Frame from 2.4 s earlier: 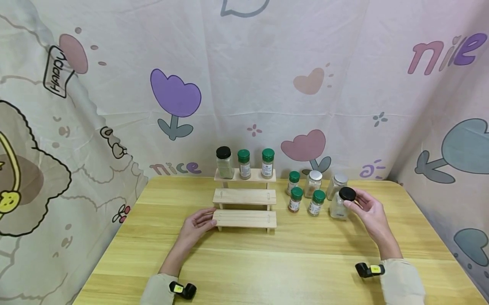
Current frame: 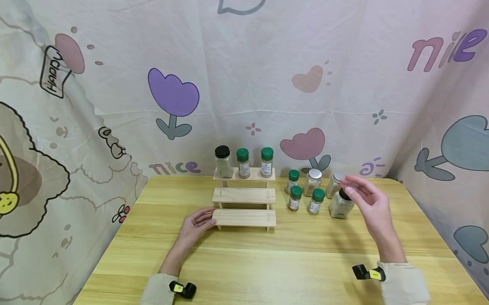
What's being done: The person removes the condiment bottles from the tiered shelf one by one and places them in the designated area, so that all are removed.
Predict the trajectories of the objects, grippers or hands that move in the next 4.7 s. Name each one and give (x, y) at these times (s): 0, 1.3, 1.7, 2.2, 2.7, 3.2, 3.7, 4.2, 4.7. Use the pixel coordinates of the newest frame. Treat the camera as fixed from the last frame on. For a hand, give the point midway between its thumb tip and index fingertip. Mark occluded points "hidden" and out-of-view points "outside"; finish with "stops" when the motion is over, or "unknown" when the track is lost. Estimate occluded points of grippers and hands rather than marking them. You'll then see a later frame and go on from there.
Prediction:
green-capped spice bottle: (267, 162) (267, 162) (267, 162) (267, 162) (266, 161) (267, 163) (269, 164) (274, 174) (283, 186)
right hand: (346, 185) (293, 164) (277, 157) (266, 152) (262, 154) (262, 154) (266, 154) (270, 166) (279, 178)

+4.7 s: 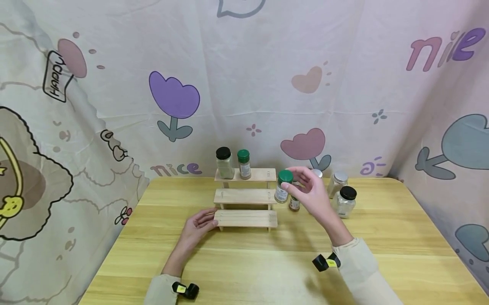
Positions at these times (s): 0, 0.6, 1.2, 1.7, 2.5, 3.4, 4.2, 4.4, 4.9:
green-capped spice bottle: (283, 186) (294, 201) (298, 204) (299, 210) (298, 214) stops
right hand: (280, 179) (292, 194) (297, 199) (297, 205) (296, 209) (296, 211) (305, 201) (302, 199) (290, 189)

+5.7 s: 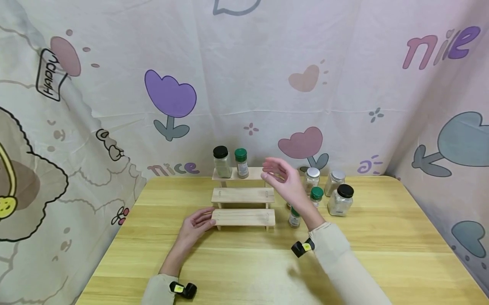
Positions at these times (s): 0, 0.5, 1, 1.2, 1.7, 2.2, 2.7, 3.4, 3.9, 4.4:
green-capped spice bottle: (241, 163) (241, 163) (241, 163) (242, 162) (242, 162) (244, 162) (251, 166) (268, 181) (281, 190) (297, 197)
right hand: (259, 168) (247, 157) (237, 152) (236, 153) (234, 152) (237, 152) (243, 155) (263, 171) (277, 182) (295, 189)

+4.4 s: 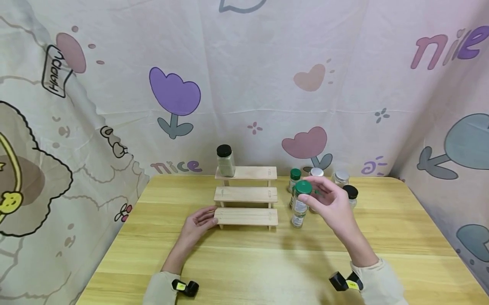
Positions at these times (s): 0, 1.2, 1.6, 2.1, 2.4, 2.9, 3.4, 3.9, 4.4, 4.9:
green-capped spice bottle: (301, 197) (328, 207) (325, 210) (322, 215) stops
right hand: (299, 189) (330, 201) (326, 204) (323, 209) (321, 211) (322, 211) (322, 211) (327, 209) (325, 202) (296, 188)

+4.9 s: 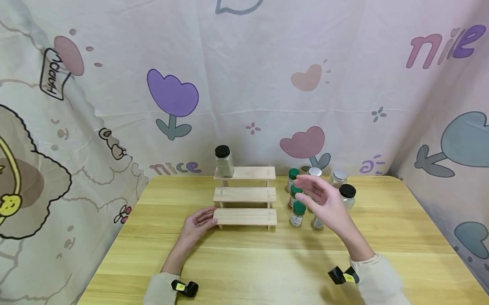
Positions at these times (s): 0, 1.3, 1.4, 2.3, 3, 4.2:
right hand: (294, 188) (245, 158) (242, 156) (221, 146) (216, 152) (214, 154)

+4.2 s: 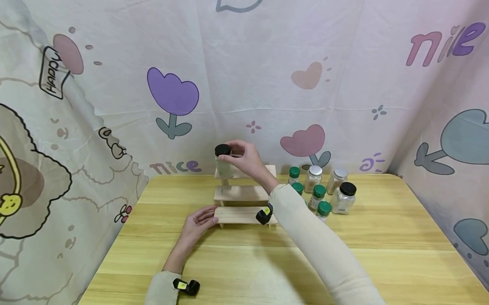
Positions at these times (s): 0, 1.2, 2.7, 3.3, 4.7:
tall black-lidded glass jar: (224, 161) (237, 178) (269, 206) (294, 211) (349, 216)
right hand: (215, 152) (231, 169) (266, 197) (294, 206) (355, 212)

